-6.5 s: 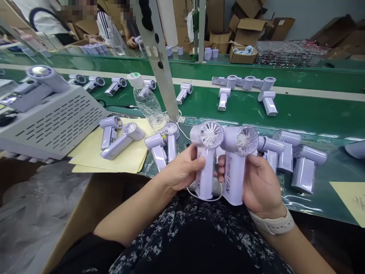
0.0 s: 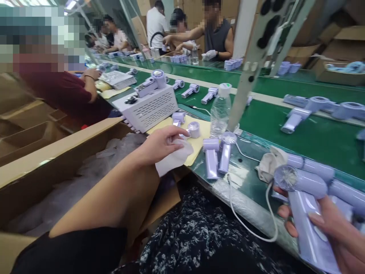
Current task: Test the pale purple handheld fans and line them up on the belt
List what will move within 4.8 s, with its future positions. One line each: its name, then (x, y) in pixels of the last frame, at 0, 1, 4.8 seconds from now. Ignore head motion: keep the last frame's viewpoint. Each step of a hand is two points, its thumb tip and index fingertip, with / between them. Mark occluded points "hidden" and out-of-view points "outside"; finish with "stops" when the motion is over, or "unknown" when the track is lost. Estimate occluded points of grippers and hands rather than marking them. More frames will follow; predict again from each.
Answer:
pale purple handheld fan: (305, 209) (278, 188) hidden
translucent plastic bag: (174, 158) (231, 143) hidden
left hand: (181, 144)/(185, 137) (259, 167)/(255, 160) (225, 164)/(231, 159)
right hand: (300, 205)/(289, 185) (279, 208)/(279, 187) (238, 169)/(248, 157)

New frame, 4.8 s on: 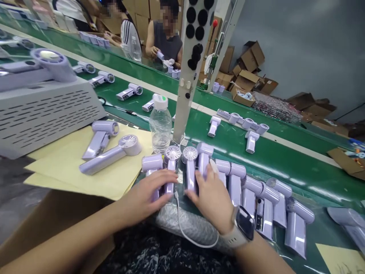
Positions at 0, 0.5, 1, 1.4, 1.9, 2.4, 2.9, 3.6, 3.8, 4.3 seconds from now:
pale purple handheld fan: (214, 126) (214, 126) (218, 125) (173, 160) (146, 178) (192, 178) (169, 174) (170, 181) (183, 188) (215, 195)
pale purple handheld fan: (252, 141) (254, 137) (229, 125) (198, 154) (176, 182) (223, 186) (194, 178) (195, 179) (205, 181) (251, 211)
white charging cable: (197, 244) (197, 244) (197, 244) (197, 244) (216, 213) (202, 221) (194, 220) (206, 214) (213, 254) (213, 254)
right hand: (186, 190)/(195, 173) (247, 132)/(248, 131) (218, 132)/(221, 133) (183, 199)/(185, 168) (183, 213)/(177, 205) (202, 220)/(203, 234) (195, 217)/(189, 227) (205, 205)/(198, 217) (208, 197)/(203, 181) (230, 212)/(220, 202)

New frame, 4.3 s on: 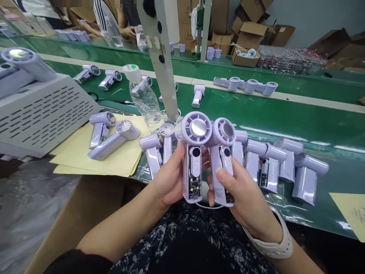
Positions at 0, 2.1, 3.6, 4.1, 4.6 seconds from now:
pale purple handheld fan: (194, 155) (180, 188) stops
pale purple handheld fan: (223, 158) (196, 172) (199, 180) (195, 181) (192, 183)
pale purple handheld fan: (115, 140) (85, 132) stops
left hand: (183, 135)/(211, 154) (104, 144)/(109, 147) (191, 163)/(201, 160) (39, 172)/(50, 176) (48, 174)/(49, 178)
right hand: (212, 168)/(207, 162) (191, 185)/(189, 174) (187, 197)/(194, 173) unknown

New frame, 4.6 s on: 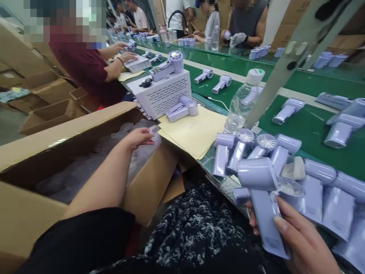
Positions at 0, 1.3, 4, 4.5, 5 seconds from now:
pale purple handheld fan: (245, 195) (245, 195) (245, 195) (245, 195) (258, 160)
pale purple handheld fan: hidden hidden outside outside (339, 161)
translucent plastic bag: (153, 135) (204, 135) hidden hidden hidden
left hand: (158, 130)/(156, 132) (217, 135)/(210, 142) unknown

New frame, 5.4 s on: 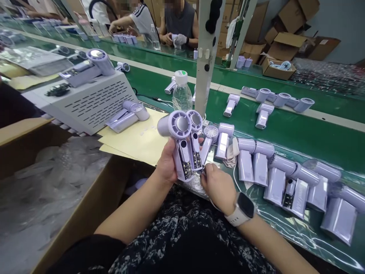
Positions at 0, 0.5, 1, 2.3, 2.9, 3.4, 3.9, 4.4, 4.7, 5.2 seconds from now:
pale purple handheld fan: (180, 143) (196, 145) (187, 147) (190, 154) (167, 144) (204, 171) (212, 171) (209, 177) (209, 179) (208, 176)
pale purple handheld fan: (194, 139) (213, 139) (205, 139) (210, 143) (187, 139) (227, 173) (235, 176) (234, 181) (234, 184) (230, 183)
white charging cable: (212, 202) (212, 186) (219, 205) (220, 211) (225, 207) hidden hidden hidden hidden hidden
small off-white cloth: (232, 152) (232, 152) (232, 152) (232, 152) (233, 150) (247, 172) (247, 175) (245, 190) (245, 190) (242, 189)
left hand: (173, 135)/(192, 140) (182, 133)/(205, 149) (168, 134)/(196, 151) (173, 146)/(203, 157) (141, 125)/(177, 144) (190, 141)/(214, 171) (201, 147)/(224, 178) (198, 151)/(221, 185) (201, 153)/(221, 187) (198, 151)/(218, 182)
right hand: (205, 177)/(205, 176) (210, 176)/(211, 192) (213, 173)/(213, 191) (216, 171)/(216, 189) (218, 157)/(219, 161) (241, 153)/(239, 154) (238, 164)/(242, 141) (239, 169)/(239, 143) (237, 171)/(239, 146) (234, 170)/(234, 147)

